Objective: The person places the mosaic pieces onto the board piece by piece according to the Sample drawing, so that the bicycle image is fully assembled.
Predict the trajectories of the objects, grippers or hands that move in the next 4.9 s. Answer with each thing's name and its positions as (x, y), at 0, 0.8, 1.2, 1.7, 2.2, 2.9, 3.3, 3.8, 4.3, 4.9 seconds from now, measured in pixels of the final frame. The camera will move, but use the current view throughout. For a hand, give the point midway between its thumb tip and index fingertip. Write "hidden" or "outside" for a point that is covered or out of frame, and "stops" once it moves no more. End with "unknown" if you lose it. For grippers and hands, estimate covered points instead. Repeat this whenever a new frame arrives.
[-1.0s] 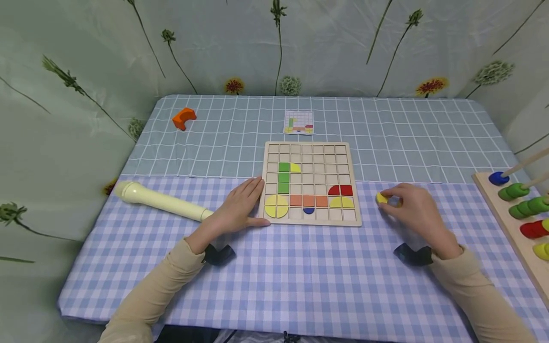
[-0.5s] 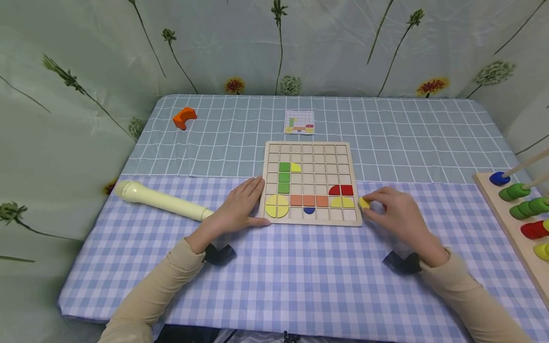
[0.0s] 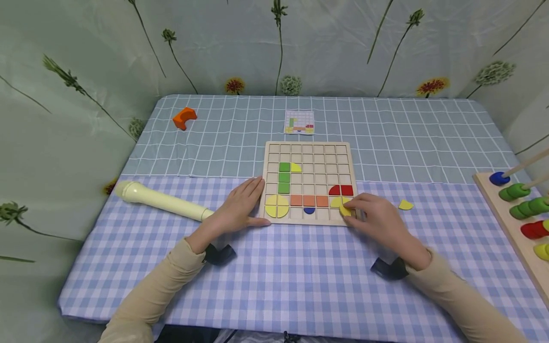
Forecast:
yellow quarter-circle mosaic piece: (406, 205) (406, 205) (406, 205) (406, 205) (403, 206) (405, 204) (399, 200) (390, 199) (370, 206) (358, 214)
right hand: (344, 214) (336, 217) (336, 217) (353, 211) (387, 208) (407, 206) (399, 201) (388, 201) (367, 207) (354, 217)

